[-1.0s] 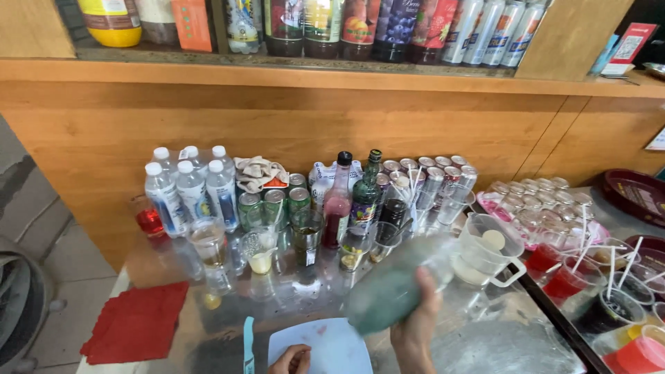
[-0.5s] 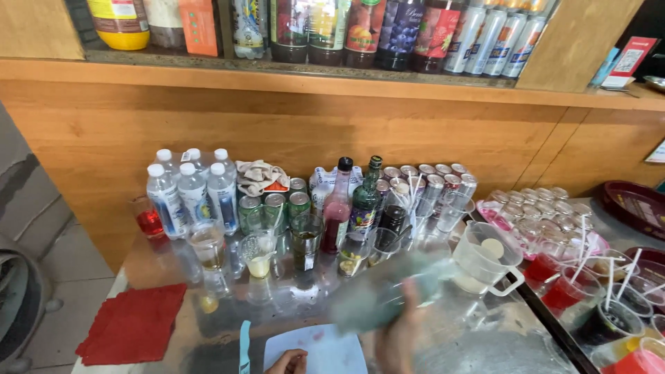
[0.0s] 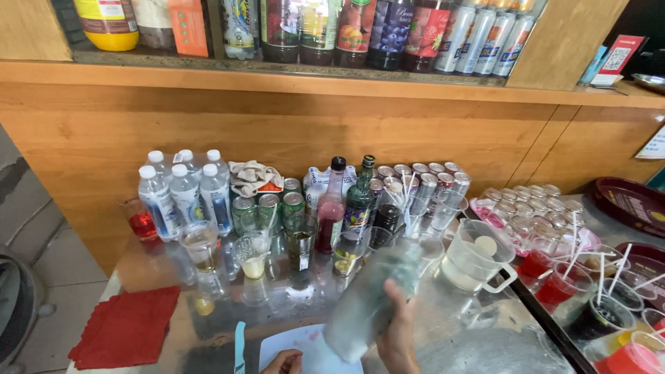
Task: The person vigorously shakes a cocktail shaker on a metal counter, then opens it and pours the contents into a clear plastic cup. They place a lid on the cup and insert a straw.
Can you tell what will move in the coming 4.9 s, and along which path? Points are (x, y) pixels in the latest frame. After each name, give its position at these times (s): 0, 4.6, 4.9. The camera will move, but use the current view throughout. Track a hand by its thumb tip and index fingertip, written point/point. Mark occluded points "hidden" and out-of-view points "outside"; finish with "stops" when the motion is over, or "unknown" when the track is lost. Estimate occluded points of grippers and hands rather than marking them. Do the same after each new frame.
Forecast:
clear cocktail shaker body: (359, 317) (373, 292) (364, 296)
clear domed shaker strainer lid: (395, 268) (427, 265) (404, 253)
small clear shaker cap: (408, 250) (449, 257) (422, 238)
right hand: (393, 283)/(400, 267) (411, 274)/(407, 259) (393, 270)/(399, 256)

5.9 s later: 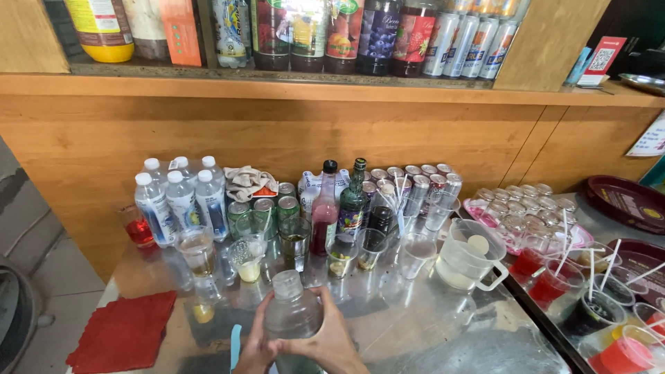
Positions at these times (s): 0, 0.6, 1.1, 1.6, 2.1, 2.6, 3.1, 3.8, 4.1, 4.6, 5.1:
clear cocktail shaker body: (295, 338) (288, 348) (287, 344) (280, 339) (258, 318) (236, 278) (230, 283) (253, 321) (254, 318) (260, 328) (287, 337)
clear domed shaker strainer lid: (291, 310) (273, 316) (267, 304) (257, 294) (225, 278) (182, 249) (178, 257) (226, 279) (211, 280) (238, 292) (287, 308)
small clear shaker cap: (287, 284) (265, 292) (258, 279) (249, 271) (209, 259) (161, 237) (157, 244) (215, 261) (190, 262) (230, 271) (286, 288)
left hand: (276, 332)/(274, 291) (293, 347)/(252, 299) (286, 329)/(247, 289) (276, 317)/(234, 285) (253, 300)/(209, 267) (213, 264)/(178, 248) (209, 268)/(169, 255) (247, 299)/(201, 273) (239, 295)/(197, 276) (269, 310)/(221, 278) (312, 328)/(273, 284)
right hand: (275, 342)/(300, 293) (324, 305)/(309, 293) (324, 339)/(331, 333) (322, 343)/(331, 338) (322, 344)/(329, 342) (319, 346)/(326, 346) (320, 345)/(324, 346) (319, 345)/(325, 346) (319, 347)/(325, 348) (321, 347)/(325, 347) (324, 300)/(317, 300)

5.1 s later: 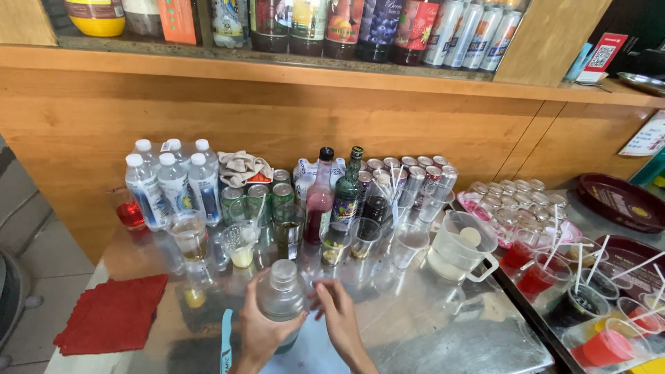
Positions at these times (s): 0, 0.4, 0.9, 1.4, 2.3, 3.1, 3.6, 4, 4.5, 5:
clear cocktail shaker body: (283, 322) (291, 316) (305, 311) (312, 307) (295, 311) (294, 322) (293, 323) (301, 319) (306, 319) (311, 318)
clear domed shaker strainer lid: (283, 293) (297, 302) (308, 299) (316, 295) (300, 295) (297, 305) (296, 308) (336, 281) (398, 298) (400, 294)
small clear shaker cap: (283, 273) (303, 285) (319, 282) (327, 276) (377, 304) stops
left hand: (307, 314)/(269, 270) (310, 324)/(287, 278) (323, 321)/(306, 274) (326, 321)/(315, 269) (315, 321)/(293, 274) (315, 335)/(278, 287) (313, 330)/(283, 290) (325, 335)/(294, 287) (329, 335)/(296, 289) (335, 335)/(303, 290)
right hand: (319, 286)/(312, 286) (283, 286)/(291, 270) (299, 281)/(318, 275) (314, 275)/(323, 269) (370, 305)/(379, 302) (276, 329)/(304, 277) (279, 324)/(294, 283) (339, 285)/(329, 273) (407, 279)/(423, 294) (415, 270)/(422, 286)

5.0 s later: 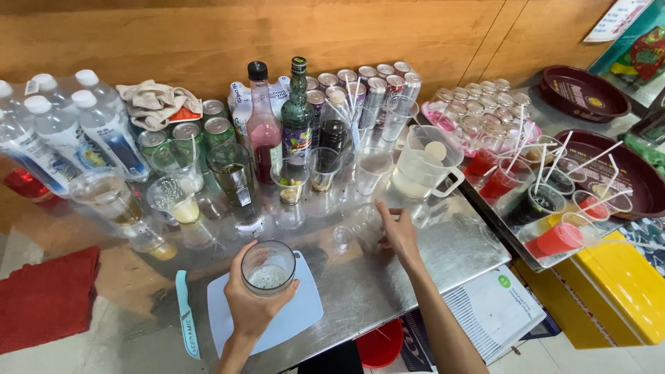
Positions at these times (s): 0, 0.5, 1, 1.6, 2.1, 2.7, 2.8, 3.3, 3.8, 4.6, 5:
clear cocktail shaker body: (268, 270) (275, 272) (309, 259) (400, 265) (425, 265) (426, 267) (425, 267) (415, 266) (346, 234) (275, 225) (274, 227)
clear plastic cup: (371, 171) (371, 171) (371, 171) (371, 171) (371, 171) (376, 161) (378, 161) (331, 188) (265, 249) (234, 253) (236, 255)
left hand: (297, 281)/(255, 242) (303, 284)/(261, 244) (336, 281)/(300, 228) (393, 237)/(378, 206) (396, 174)/(366, 153) (389, 170)/(373, 165) (393, 170)/(378, 166) (364, 199)/(332, 202) (269, 247)/(236, 208) (249, 275)/(223, 232) (254, 276)/(225, 232)
right hand: (378, 199)/(387, 213) (393, 207)/(393, 215) (328, 295)/(345, 234) (375, 286)/(404, 245) (396, 279)/(430, 245) (397, 279)/(432, 249) (396, 279)/(431, 251) (385, 279)/(419, 249) (320, 265)/(349, 217) (271, 263)/(289, 197) (280, 262)/(275, 196)

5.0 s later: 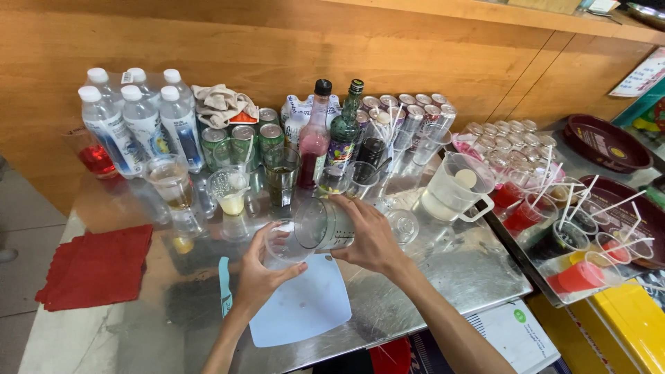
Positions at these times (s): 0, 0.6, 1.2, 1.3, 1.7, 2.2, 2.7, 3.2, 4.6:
clear plastic cup: (285, 246) (294, 244) (300, 247) (300, 247) (299, 249) (301, 251) stops
left hand: (306, 265)/(281, 223) (315, 265)/(292, 223) (324, 269)/(296, 225) (324, 268)/(296, 225) (324, 270)/(296, 225) (326, 269)/(297, 225) stops
right hand: (325, 257)/(331, 197) (343, 251)/(333, 195) (354, 245)/(333, 198) (354, 245)/(334, 197) (354, 241)/(333, 193) (358, 232)/(332, 188) (363, 218)/(324, 193) (361, 222)/(322, 202) (344, 235)/(306, 218)

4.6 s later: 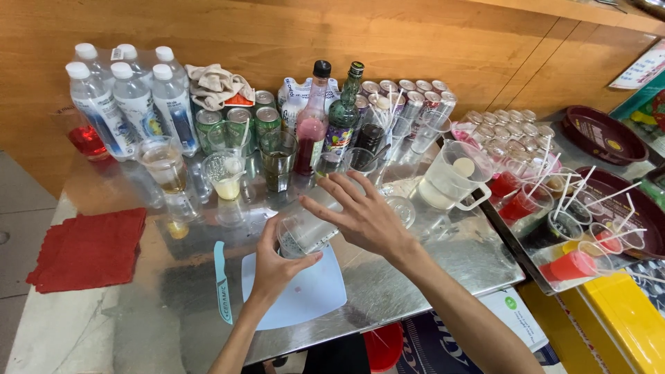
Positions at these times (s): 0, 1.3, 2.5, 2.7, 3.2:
clear cocktail shaker body: (315, 218) (322, 201) stops
clear plastic cup: (295, 239) (252, 245) (301, 238) (347, 241) (359, 236)
clear plastic cup: hidden hidden (383, 239) (408, 251) (429, 176)
left hand: (323, 259)/(295, 213) (277, 257)/(236, 224) (326, 253)/(293, 217) (368, 258)/(337, 219) (376, 250)/(346, 217)
right hand: (339, 220)/(302, 202) (301, 214)/(336, 184) (370, 236)/(388, 220) (395, 242)/(400, 237) (427, 170)/(428, 166)

